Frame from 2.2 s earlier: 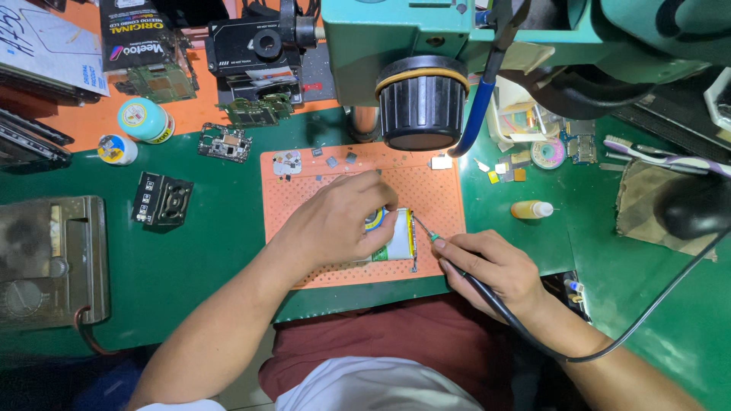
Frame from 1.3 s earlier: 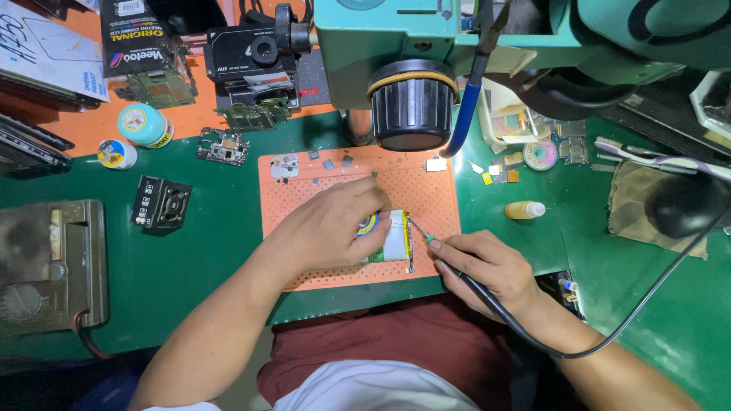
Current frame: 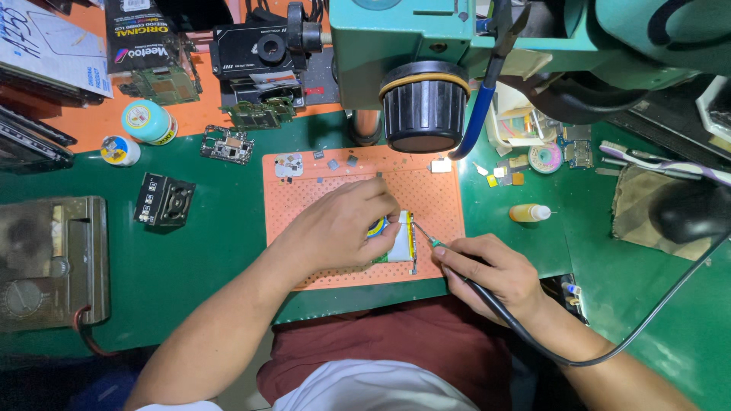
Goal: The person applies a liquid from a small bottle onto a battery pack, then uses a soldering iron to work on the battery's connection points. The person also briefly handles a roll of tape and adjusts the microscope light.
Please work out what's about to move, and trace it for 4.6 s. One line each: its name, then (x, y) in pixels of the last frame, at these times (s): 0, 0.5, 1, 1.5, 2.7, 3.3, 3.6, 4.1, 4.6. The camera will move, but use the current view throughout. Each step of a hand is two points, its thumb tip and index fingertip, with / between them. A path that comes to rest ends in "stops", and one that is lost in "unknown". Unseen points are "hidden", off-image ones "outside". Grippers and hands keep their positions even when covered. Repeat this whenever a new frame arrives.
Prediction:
soldering iron: (474, 284) (473, 283) (473, 283) (475, 283) (479, 298) stops
small blue and yellow spool: (376, 225) (377, 225) (380, 225) (379, 223) (386, 246) (388, 246) stops
left hand: (401, 223)/(393, 221) (402, 223)/(392, 222) (402, 222)/(391, 222) (401, 219)/(392, 219) (404, 249)/(393, 247) stops
right hand: (443, 264)/(434, 257) (442, 261)/(433, 254) (441, 261)/(432, 252) (444, 263)/(436, 254) (450, 283)/(440, 278) stops

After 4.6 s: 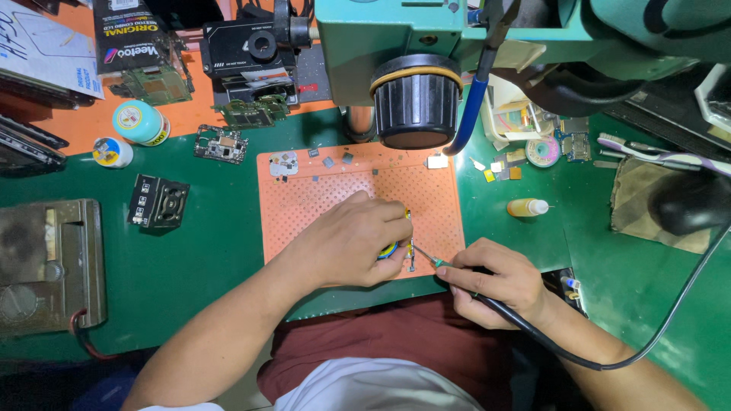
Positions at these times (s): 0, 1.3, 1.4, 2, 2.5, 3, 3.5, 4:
soldering iron: (477, 296) (476, 279) stops
white battery with yellow edge: (402, 243) (375, 236) (375, 236) (379, 236) (380, 234) (385, 235) (377, 241) (375, 240)
small blue and yellow spool: (387, 249) (342, 199) (340, 197) (331, 180) stops
left hand: (405, 250)/(394, 249) (360, 191)/(355, 182) (368, 202)/(361, 188) (392, 263)/(384, 211) (389, 267)/(387, 206) (385, 269)/(390, 209) (395, 201)/(386, 210) (391, 206)/(388, 211)
right hand: (451, 279)/(438, 278) (442, 260)/(431, 246) (439, 260)/(429, 248) stops

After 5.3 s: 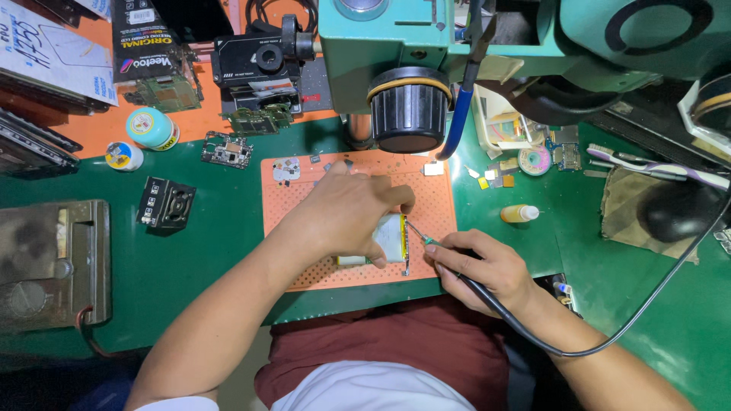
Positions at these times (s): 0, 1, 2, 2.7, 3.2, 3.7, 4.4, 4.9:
left hand: (383, 267)/(406, 206) (384, 268)/(400, 208) (381, 267)/(386, 213) (381, 267)/(389, 211) (382, 268)/(386, 217) (380, 267)/(386, 219) (380, 268)/(386, 215) (379, 269)/(388, 213)

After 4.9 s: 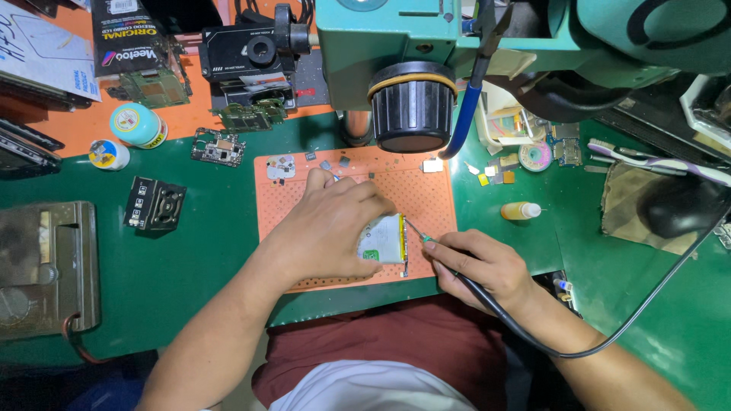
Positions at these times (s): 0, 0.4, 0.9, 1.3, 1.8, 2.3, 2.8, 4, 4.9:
soldering iron: (466, 281) (465, 278) (465, 277) (466, 277) (465, 276) (465, 276) (465, 277) (473, 280) (461, 297)
left hand: (379, 271)/(387, 212) (378, 268)/(385, 213) (379, 269)/(386, 213) (380, 268)/(384, 213) (380, 270)/(384, 213) (379, 269)/(386, 212) (379, 269)/(386, 213) (376, 259)/(383, 202) (375, 254)/(385, 201)
right hand: (433, 260)/(424, 253) (435, 259)/(426, 250) (434, 259)/(425, 249) (434, 258)/(425, 249) (434, 258)/(426, 248) (434, 257)/(425, 248) (435, 259)/(426, 248) (445, 267)/(437, 253) (432, 279)/(424, 268)

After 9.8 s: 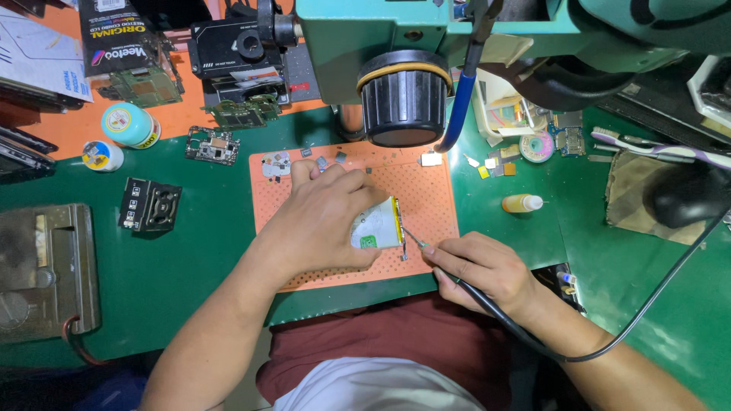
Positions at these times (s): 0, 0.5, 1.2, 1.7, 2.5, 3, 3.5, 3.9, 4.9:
left hand: (379, 254)/(378, 203) (378, 253)/(376, 202) (378, 254)/(377, 201) (378, 254)/(377, 204) (378, 254)/(375, 204) (376, 255)/(378, 202) (371, 256)/(371, 204) (370, 259)/(365, 208) (363, 258)/(367, 211)

